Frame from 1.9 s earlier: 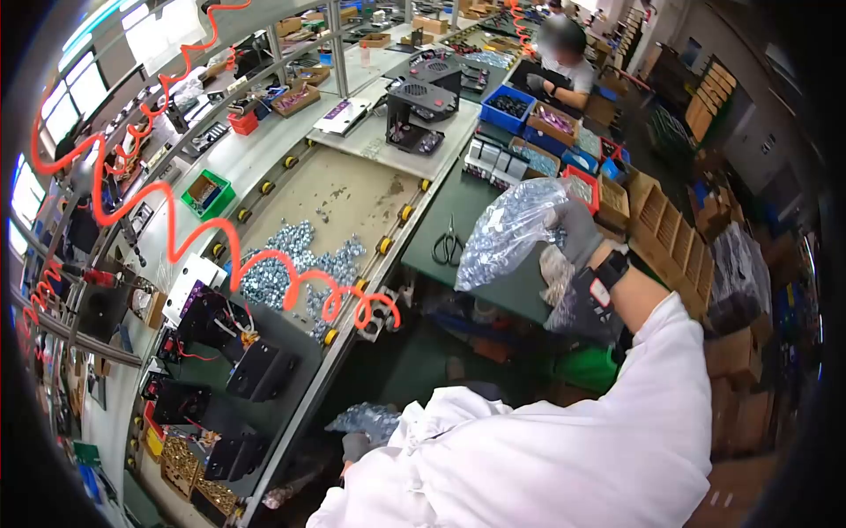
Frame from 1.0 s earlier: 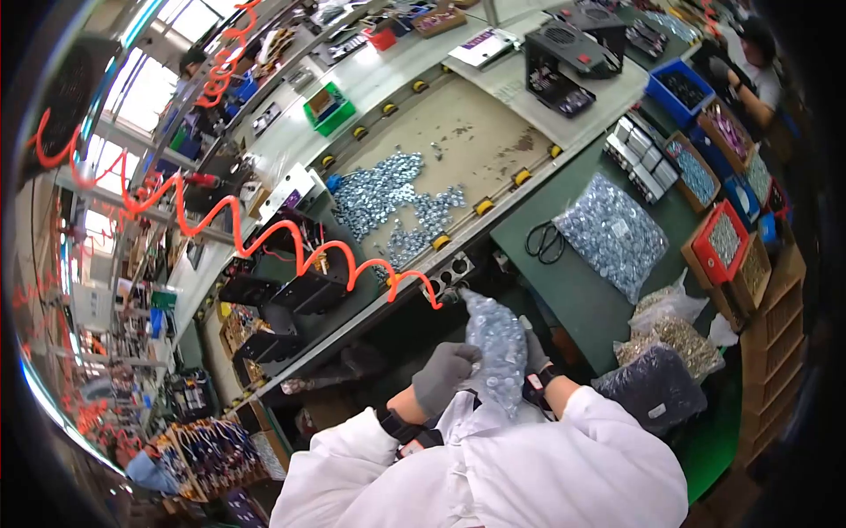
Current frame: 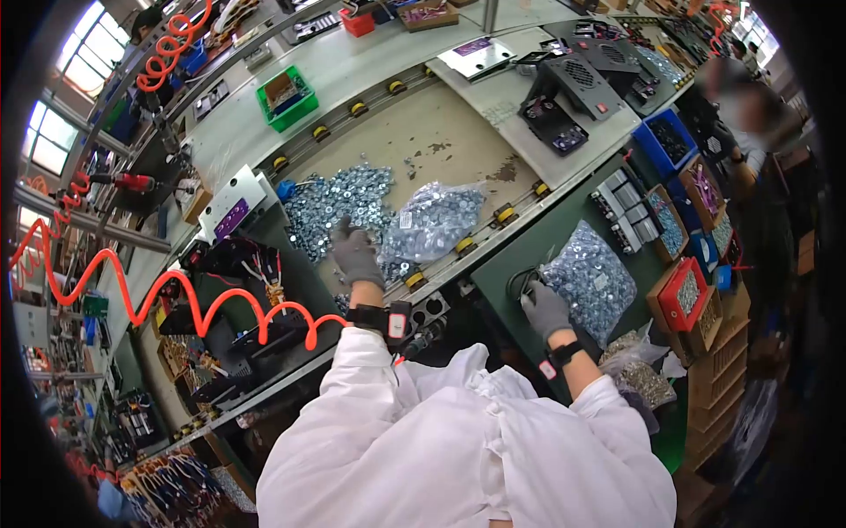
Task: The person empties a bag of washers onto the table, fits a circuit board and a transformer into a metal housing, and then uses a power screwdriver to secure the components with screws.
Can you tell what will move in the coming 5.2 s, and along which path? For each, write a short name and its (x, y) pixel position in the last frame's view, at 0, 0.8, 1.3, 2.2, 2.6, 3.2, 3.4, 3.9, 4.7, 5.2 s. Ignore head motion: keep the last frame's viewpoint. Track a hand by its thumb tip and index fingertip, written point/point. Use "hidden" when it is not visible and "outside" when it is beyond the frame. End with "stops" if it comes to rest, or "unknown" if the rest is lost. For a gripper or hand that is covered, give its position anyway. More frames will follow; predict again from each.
clear plastic bag of washers: (434, 224) (432, 212) (416, 218) (437, 215) (429, 217) (373, 231) (353, 231) (369, 233) (348, 212) (348, 210)
black scissors: (526, 282) (467, 260) (469, 179) (540, 306) stops
left hand: (360, 232)/(354, 219) (422, 236)/(413, 245) (414, 260)/(403, 271) (418, 227)/(412, 219) (397, 216)/(397, 215) (351, 244)/(358, 247) (330, 248)/(340, 258) (373, 264)/(380, 273) (346, 252)/(348, 257) (340, 245)/(343, 249)
right hand: (520, 296)/(530, 281) (467, 275)/(456, 288) (470, 157)/(471, 179) (451, 238)/(469, 241) (451, 233)/(467, 233) (358, 195)/(357, 190) (345, 187)/(346, 185) (400, 201)/(407, 199) (399, 171)/(406, 178) (370, 169)/(379, 172)

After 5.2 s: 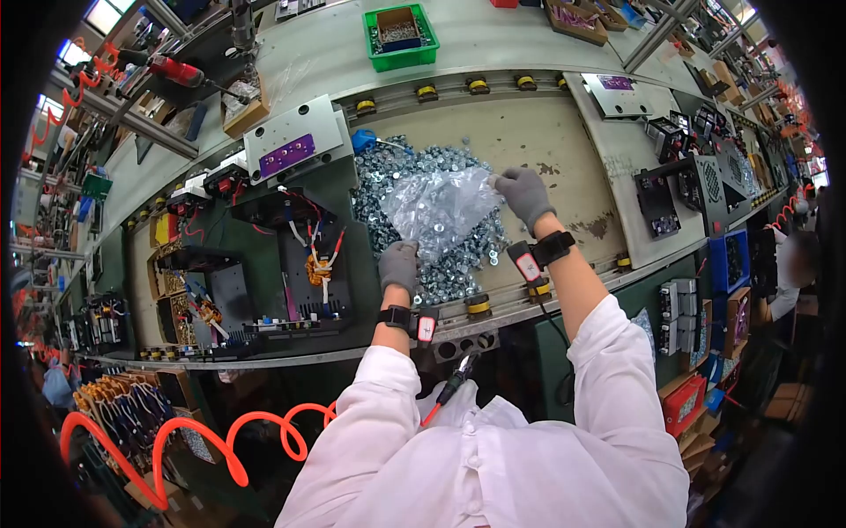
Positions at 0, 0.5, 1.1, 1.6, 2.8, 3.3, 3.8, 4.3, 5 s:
clear plastic bag of washers: (440, 209) (450, 226) (447, 238) (454, 270) (448, 258) (485, 232) (620, 314) outside outside
left hand: (414, 243)/(414, 247) (385, 229)/(390, 232) (422, 224)/(398, 212) (422, 227)/(404, 219) (423, 231)/(414, 231) (444, 223)/(441, 217) (558, 224)/(548, 209) (681, 429)/(682, 413) outside
right hand: (492, 181)/(497, 186) (523, 215)/(527, 219) (494, 217)/(501, 228) (501, 252)/(497, 234) (490, 230)/(496, 233) (548, 222)/(549, 231) (672, 430)/(671, 422) outside outside

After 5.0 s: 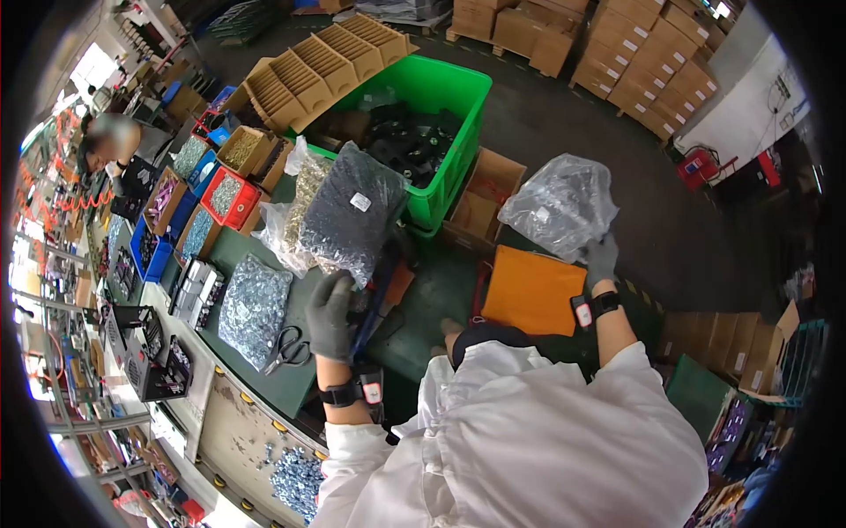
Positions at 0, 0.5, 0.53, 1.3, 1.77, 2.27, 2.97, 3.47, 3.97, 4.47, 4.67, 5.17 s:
clear plastic bag of washers: (562, 205) (502, 185) (501, 188) (501, 188) (501, 188) (501, 188) hidden hidden hidden hidden hidden hidden
stool with orange cushion: (534, 292) (534, 292) (534, 292) (527, 278) (523, 284) (502, 340) hidden hidden hidden hidden hidden hidden
left hand: (343, 282)/(347, 274) (387, 318)/(389, 317) (383, 321)/(385, 320) (438, 472)/(435, 472) (476, 521)/(468, 524) (472, 519)/(472, 517) outside (534, 517)/(535, 518) outside outside outside outside
right hand: (588, 238)/(588, 229) (507, 212)/(517, 203) (500, 216)/(508, 208) (489, 297)/(482, 297) (488, 316)/(488, 312) (451, 369)/(452, 366) (408, 357)/(405, 358) (411, 359)/(407, 358) (418, 439)/(423, 442) outside outside outside

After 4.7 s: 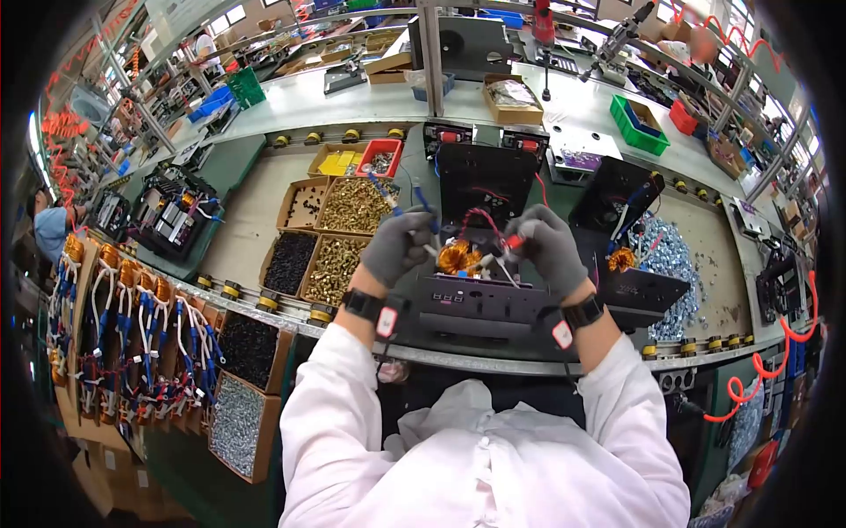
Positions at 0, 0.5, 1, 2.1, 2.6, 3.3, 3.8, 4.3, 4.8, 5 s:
black metal housing with fan: (482, 238) (482, 238) (482, 238) (496, 246) (476, 255) (499, 263) (503, 260) (459, 264) (497, 249) (497, 249)
black metal housing with fan: (621, 244) (621, 244) (621, 244) (621, 244) (621, 244) (621, 244) (621, 244) (621, 244) (643, 255) (637, 264)
copper toroidal transformer with wires: (621, 260) (621, 260) (621, 260) (621, 260) (621, 260) (621, 260) (621, 260) (621, 260) (639, 262) (635, 275)
copper toroidal transformer with wires: (457, 257) (471, 263) (472, 262) (488, 264) (463, 272) (478, 289) (480, 289) (451, 263) (475, 259) (475, 259)
left hand: (420, 217)/(433, 216) (448, 218)/(446, 228) (404, 221)/(416, 235) (436, 301)/(417, 283) (362, 262)/(382, 243) (409, 265)/(419, 270) (388, 252)/(410, 257) (329, 282)/(336, 265) (640, 305)/(632, 273) (621, 303)/(621, 290)
right hand: (523, 229)/(521, 221) (522, 259)/(517, 239) (542, 258)/(528, 258) (494, 287)/(495, 246) (460, 294)/(480, 262) (474, 307)/(471, 283) (492, 313)/(499, 295) (479, 260)/(467, 236) (748, 296)/(746, 272) (699, 288)/(699, 261)

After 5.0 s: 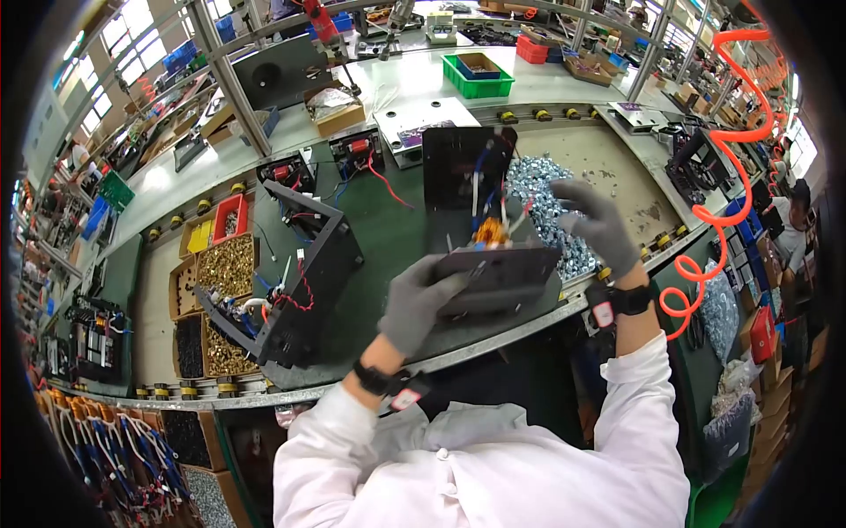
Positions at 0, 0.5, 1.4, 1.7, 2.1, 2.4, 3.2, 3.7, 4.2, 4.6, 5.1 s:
black metal housing with fan: (478, 224) (453, 245) (491, 255) (465, 248) (495, 250) (481, 246) (478, 254) (489, 251) (485, 254) (486, 251) (464, 231)
copper toroidal transformer with wires: (490, 234) (472, 271) (479, 275) (452, 267) (478, 268) (464, 262) (480, 266) (471, 272) (465, 276) (469, 276) (458, 256)
left hand: (461, 278)/(461, 263) (393, 217)/(409, 226) (391, 210)/(411, 196) (435, 244)/(440, 210) (407, 238)/(413, 229) (435, 260)/(424, 234) (392, 252)/(408, 248) (373, 237)/(398, 235) (361, 241)/(393, 252) (382, 215)/(407, 227) (348, 259)/(365, 255)
right hand: (567, 219)/(554, 189) (493, 278)/(476, 253) (514, 260)/(506, 239) (493, 253)/(483, 228) (523, 252)/(521, 239) (516, 241)/(510, 225) (468, 286)/(479, 257) (457, 282)/(462, 263) (455, 286)/(456, 271) (469, 298)/(478, 276) (498, 295)/(484, 268)

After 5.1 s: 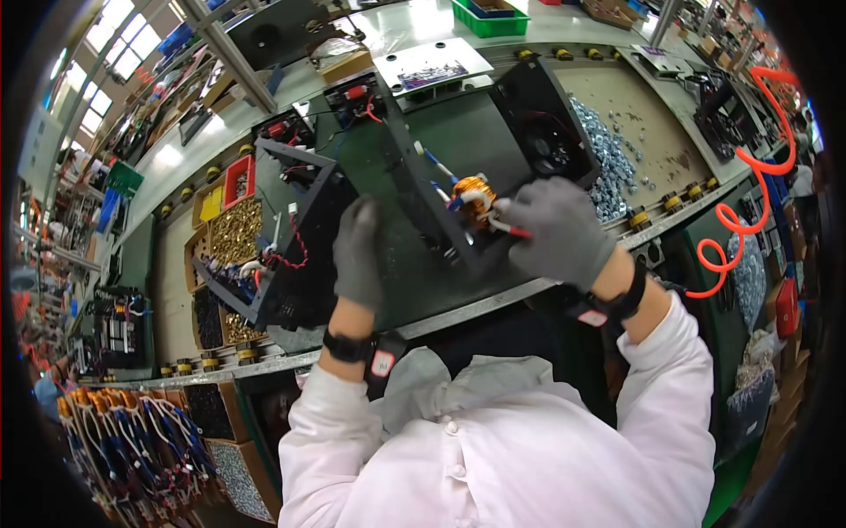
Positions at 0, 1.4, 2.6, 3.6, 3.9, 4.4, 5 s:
black metal housing with fan: (482, 172) (475, 134) stops
copper toroidal transformer with wires: (473, 197) hidden (437, 154) stops
pneumatic screwdriver with orange coiled hose: (668, 286) (587, 330) (446, 319) (376, 354) (380, 341) (367, 342) (362, 343)
small handful of silver screws: hidden (234, 473) (344, 275) stops
left hand: (353, 208)/(373, 203) (240, 473)/(230, 471) (322, 294)/(320, 284) (318, 334)/(325, 329) (265, 260)/(246, 240) (258, 244)/(253, 253) (253, 240)/(252, 263)
right hand: (521, 242)/(505, 211) (538, 283)/(520, 253) (470, 347)/(450, 319) (426, 390)/(384, 341) (415, 371)/(388, 319) (401, 372)/(377, 322) (389, 370)/(370, 321)

